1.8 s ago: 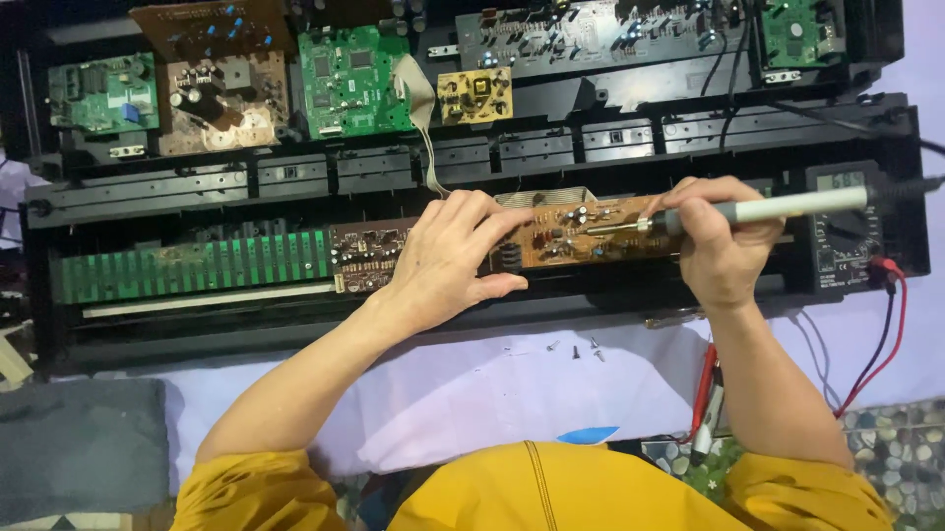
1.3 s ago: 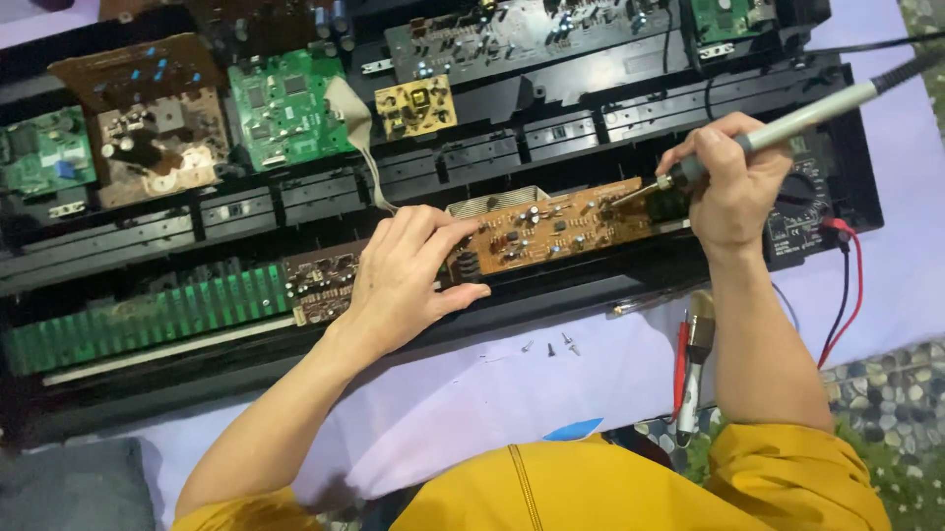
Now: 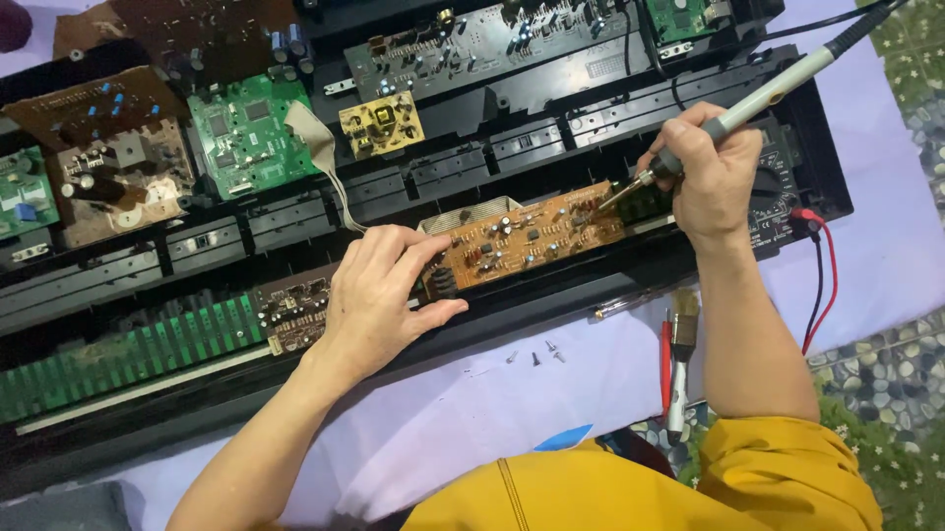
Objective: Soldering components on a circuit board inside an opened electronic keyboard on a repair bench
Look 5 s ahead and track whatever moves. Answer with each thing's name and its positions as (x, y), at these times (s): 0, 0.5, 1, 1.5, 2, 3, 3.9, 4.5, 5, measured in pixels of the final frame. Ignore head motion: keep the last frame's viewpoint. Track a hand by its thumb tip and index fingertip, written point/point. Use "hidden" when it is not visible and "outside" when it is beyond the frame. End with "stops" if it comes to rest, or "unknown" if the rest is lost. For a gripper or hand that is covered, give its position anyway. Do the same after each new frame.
white and grey soldering iron: (731, 119) (739, 126) (756, 130) (756, 120) (750, 117) (730, 181) (748, 148) (744, 136) (743, 134)
right hand: (669, 121)/(657, 148) (673, 121)/(659, 146) (691, 123)/(687, 149) (696, 112)/(690, 138) (690, 112)/(687, 137) (661, 159)/(663, 186) (686, 130)/(671, 155) (679, 122)/(667, 147) (676, 118)/(667, 139)

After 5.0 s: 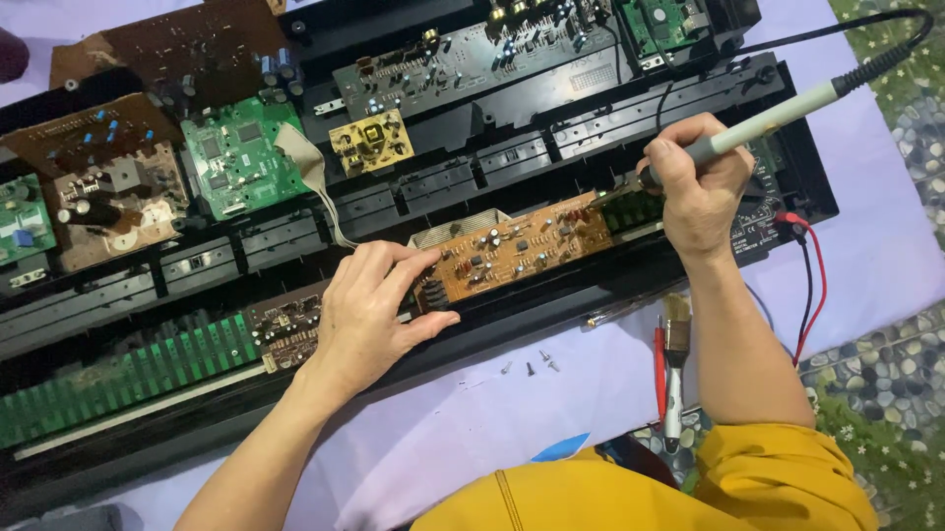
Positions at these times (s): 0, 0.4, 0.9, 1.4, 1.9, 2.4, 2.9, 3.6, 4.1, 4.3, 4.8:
white and grey soldering iron: (722, 143) (723, 142) (729, 145) (725, 144) (730, 138) (730, 140) (713, 167) (727, 138) (713, 163) (713, 165) (717, 156)
right hand: (656, 130)/(649, 150) (660, 134)/(659, 151) (668, 139)/(667, 151) (666, 137)/(666, 154) (673, 130)/(671, 148) (668, 127)/(659, 151) (653, 149)/(646, 171) (669, 125)/(659, 151) (650, 143)/(647, 165) (652, 146)/(652, 165) (660, 139)/(655, 164)

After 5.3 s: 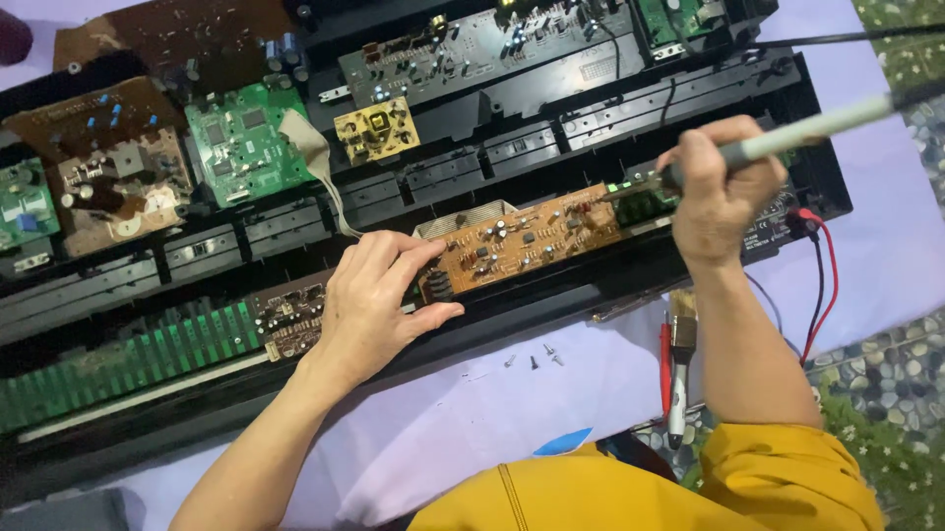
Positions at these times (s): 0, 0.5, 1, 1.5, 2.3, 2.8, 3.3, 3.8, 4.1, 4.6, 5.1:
white and grey soldering iron: (753, 149) (709, 160) (704, 193) (712, 170) (738, 178) (745, 175) (739, 175) (719, 177) (716, 168) (699, 152) (678, 163)
right hand: (690, 132)/(685, 153) (649, 152)/(646, 168) (641, 175)/(647, 189) (651, 158)/(648, 174) (681, 160)/(684, 174) (685, 160)/(685, 170) (678, 160)/(676, 171) (660, 165)/(655, 177) (655, 163)/(653, 174) (635, 153)/(636, 170) (610, 171)/(614, 174)

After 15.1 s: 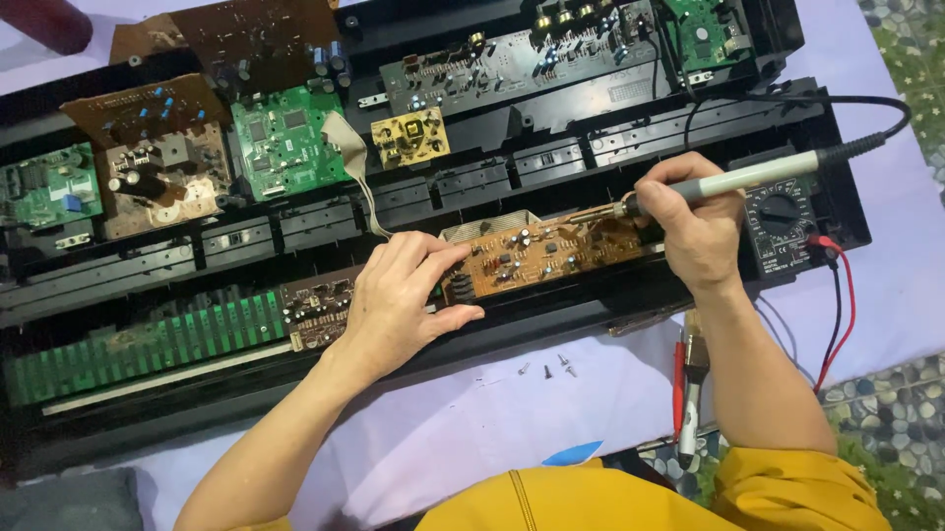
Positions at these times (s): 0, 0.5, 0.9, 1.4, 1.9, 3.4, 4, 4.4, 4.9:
white and grey soldering iron: (710, 186) (704, 189) (705, 189) (698, 190) (693, 190) (688, 197) (682, 226) (662, 279) (682, 229)
right hand: (638, 182)/(640, 188) (630, 183)/(633, 193) (632, 182)/(632, 191) (623, 187)/(627, 195) (620, 190)/(623, 197) (615, 196)/(615, 197) (597, 218)/(603, 217) (580, 260)/(593, 253) (601, 221)/(604, 222)

